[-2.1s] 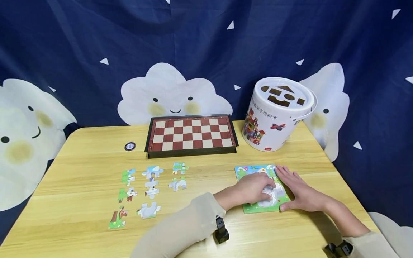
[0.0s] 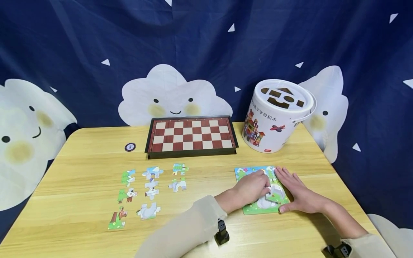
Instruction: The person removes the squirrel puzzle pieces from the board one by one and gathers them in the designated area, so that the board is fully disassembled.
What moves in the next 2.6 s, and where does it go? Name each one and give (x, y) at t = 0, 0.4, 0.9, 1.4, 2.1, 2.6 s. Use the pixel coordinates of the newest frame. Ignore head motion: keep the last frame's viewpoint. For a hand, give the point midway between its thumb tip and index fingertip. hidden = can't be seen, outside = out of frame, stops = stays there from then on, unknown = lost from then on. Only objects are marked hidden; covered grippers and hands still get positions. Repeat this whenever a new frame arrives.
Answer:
green and white corner puzzle piece: (274, 196) (257, 185) (240, 178) (222, 180) (186, 195) (176, 207)
left hand: (269, 190) (253, 180) (235, 173) (217, 177) (181, 195) (170, 205)

